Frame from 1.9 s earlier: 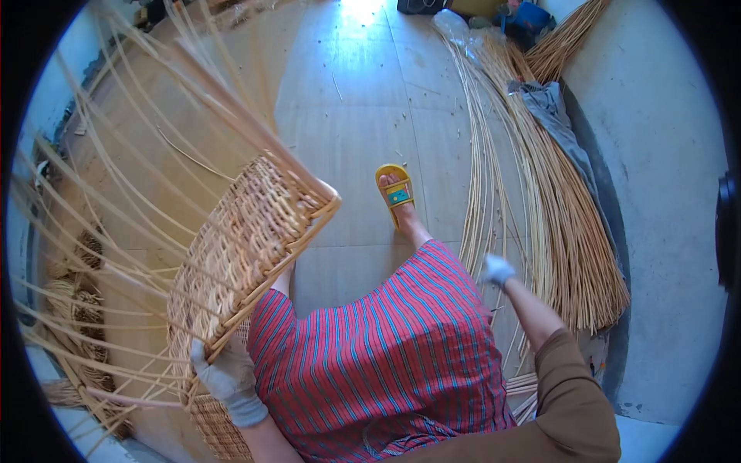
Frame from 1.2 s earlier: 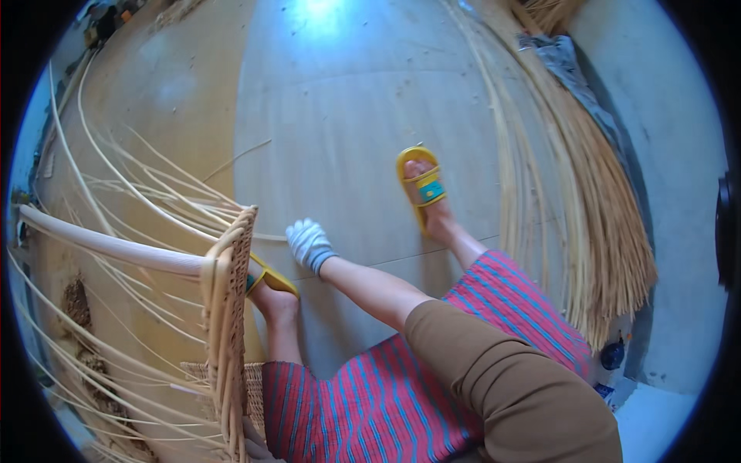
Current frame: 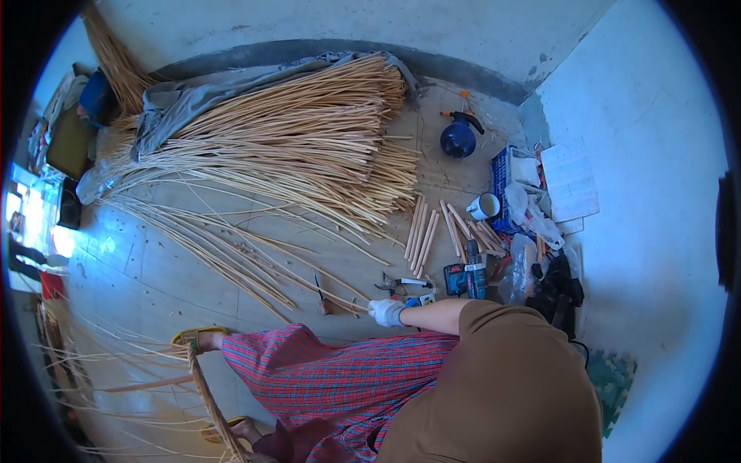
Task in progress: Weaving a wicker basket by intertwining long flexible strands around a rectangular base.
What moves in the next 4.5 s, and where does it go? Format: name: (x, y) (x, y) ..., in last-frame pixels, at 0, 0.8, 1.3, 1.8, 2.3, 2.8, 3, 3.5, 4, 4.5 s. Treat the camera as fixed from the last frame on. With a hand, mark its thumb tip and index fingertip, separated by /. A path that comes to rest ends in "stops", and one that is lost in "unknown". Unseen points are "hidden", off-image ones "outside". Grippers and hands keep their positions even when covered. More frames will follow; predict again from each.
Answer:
woven wicker panel with long spokes: (211, 405) (216, 380) stops
blue pump spray bottle: (459, 137) (459, 137) (459, 137) (459, 142) (439, 156) (371, 176) (327, 216) (310, 246) (310, 247) (298, 243)
single wicker strand: (338, 300) (408, 267) (408, 267) (408, 267) hidden hidden hidden hidden hidden hidden
left hand: (239, 401)/(228, 392) (211, 356)/(202, 345) (146, 363)/(139, 358) (301, 280)/(303, 274) (351, 194)/(352, 189) (435, 148)/(433, 116) (381, 180)/(379, 166) (337, 237)/(334, 237) (316, 239)/(314, 244) (302, 221)/(299, 234)
right hand: (369, 313)/(371, 310) (422, 247)/(422, 244) (455, 122)/(476, 128) (451, 130)/(459, 134) (439, 172)/(446, 151) (384, 232)/(381, 200) (366, 277)/(354, 255) (329, 257)/(324, 245) (333, 280)/(334, 271) (337, 283)/(332, 273)

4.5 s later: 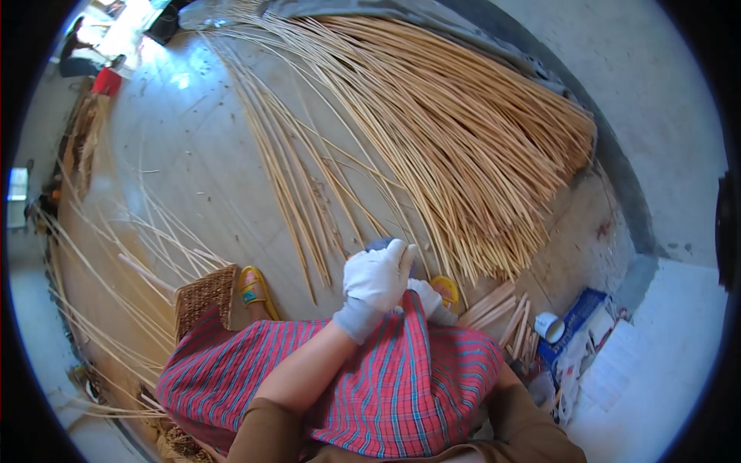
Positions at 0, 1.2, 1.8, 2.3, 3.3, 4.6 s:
blue pump spray bottle: (384, 250) (414, 407) (499, 370) (464, 354) (485, 399) (497, 384)
left hand: (412, 250)/(397, 258) (318, 360)/(352, 348) (275, 368)/(286, 357) (293, 362)/(301, 354) (595, 360)/(565, 347) (614, 310)/(580, 308)
right hand: (389, 310)/(390, 292) (450, 396)/(447, 373) (548, 329)/(519, 341) (502, 321)/(480, 329) (500, 361)/(482, 362) (521, 336)/(505, 341)

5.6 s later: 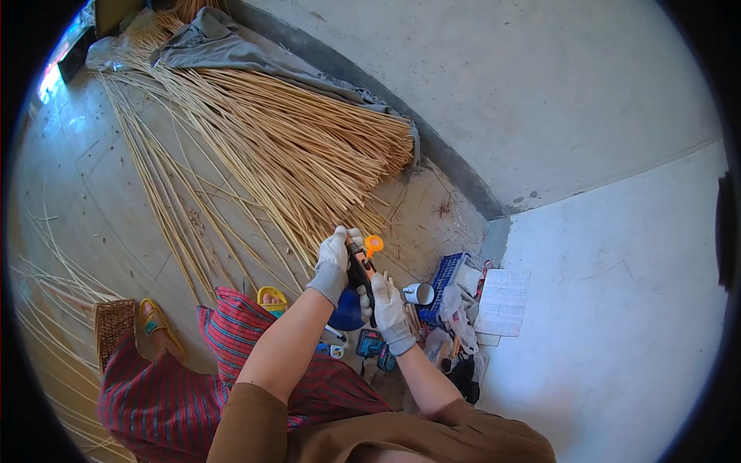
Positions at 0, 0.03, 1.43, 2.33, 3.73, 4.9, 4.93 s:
blue pump spray bottle: (350, 299) (349, 299) (313, 268) (367, 245) (396, 217) (401, 220) (402, 218)
large pile of loose wicker strands: (295, 150) (295, 150) (295, 150) (295, 150) (311, 151) (332, 162) (334, 160)
left hand: (340, 225)/(357, 231) (339, 226)/(356, 233) (308, 315)/(318, 308) (255, 250)/(255, 251) (340, 188)/(322, 187) (359, 125)/(344, 126) (356, 131)/(339, 132)
right hand: (378, 275)/(363, 291) (377, 276)/(362, 292) (325, 233)/(318, 256) (376, 214)/(369, 236) (416, 204)/(406, 223) (432, 222)/(412, 232) (432, 221)/(413, 231)

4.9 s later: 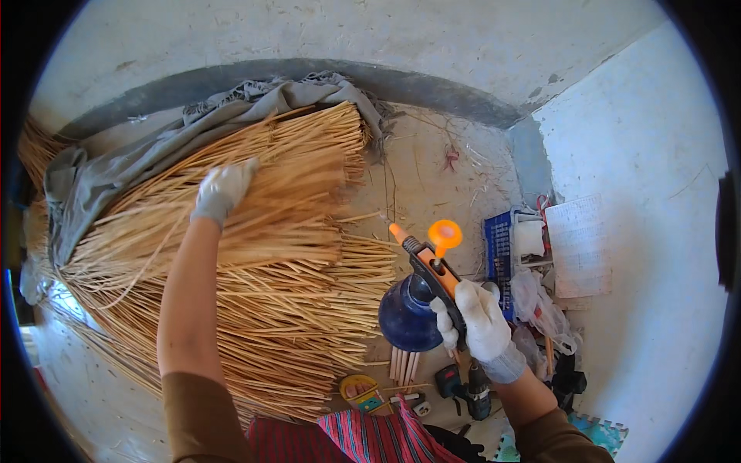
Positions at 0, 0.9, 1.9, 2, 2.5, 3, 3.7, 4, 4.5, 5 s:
blue pump spray bottle: (416, 304) (391, 400) (417, 310) (412, 292) (428, 241) (420, 229) (441, 397) (395, 401) outside outside
large pile of loose wicker strands: (257, 249) (226, 327) stops
left hand: (258, 165)/(243, 180) (311, 437)/(293, 410) (258, 350)/(249, 336) (258, 348)/(249, 333) (256, 349)/(248, 334) (250, 357)/(232, 337) (300, 411)/(277, 395) (303, 431)/(260, 425) (330, 423)/(307, 408) outside
right hand: (469, 285)/(443, 309) (411, 402)/(424, 396) (428, 264)/(429, 291) (438, 229)/(429, 263) (436, 174)/(428, 208) (443, 169)/(429, 201) (445, 352)/(446, 372) (447, 356)/(432, 374) (363, 461)/(385, 449) outside

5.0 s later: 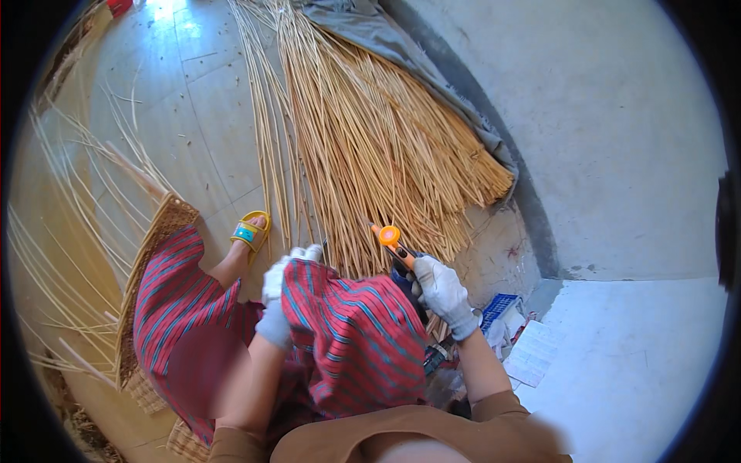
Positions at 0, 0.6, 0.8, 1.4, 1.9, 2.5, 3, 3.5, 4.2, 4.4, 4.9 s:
blue pump spray bottle: (408, 275) (387, 355) (374, 338) (386, 289) (434, 328) (481, 277) stops
small bunch of wicker strands: hidden hidden hidden hidden hidden hidden hidden (380, 203) (379, 198) (380, 192) (368, 188)
left hand: (320, 273)/(314, 262) (272, 420)/(275, 413) (257, 417)/(262, 408) (192, 380)/(192, 361) (239, 363)/(248, 348) (220, 348)/(223, 328) (454, 450)/(446, 446) outside (363, 361)/(367, 366) (364, 362)/(367, 363) (369, 364)/(370, 360)
right hand: (420, 261)/(415, 279) (404, 316)/(391, 332) (394, 302)/(379, 317) (392, 260)/(382, 278) (456, 309)/(435, 320) (493, 271)/(493, 272) (444, 278)/(443, 285) (381, 244)/(388, 241) (389, 236)/(394, 234) (383, 232)/(389, 224) (376, 230)/(381, 229)

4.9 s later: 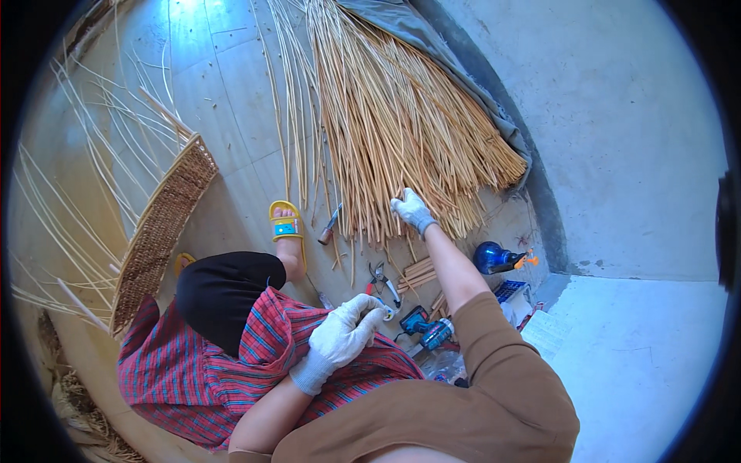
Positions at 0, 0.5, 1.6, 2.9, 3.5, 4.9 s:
red-handled pruning shears: (379, 280) (379, 280) (379, 280) (253, 296) (123, 346) (187, 373)
small bunch of wicker strands: (388, 156) (373, 248) (179, 371) (158, 368) (153, 375) (168, 381)
left hand: (382, 314)/(383, 313) (342, 282)/(359, 273) (149, 374)/(145, 349) (194, 365)/(189, 351) (214, 382)/(184, 364) (204, 373)/(186, 352)
right hand: (393, 197)/(398, 197) (388, 313)/(366, 320) (363, 270)/(368, 267) (248, 328)/(239, 308) (157, 374)/(148, 352) (224, 397)/(217, 380)

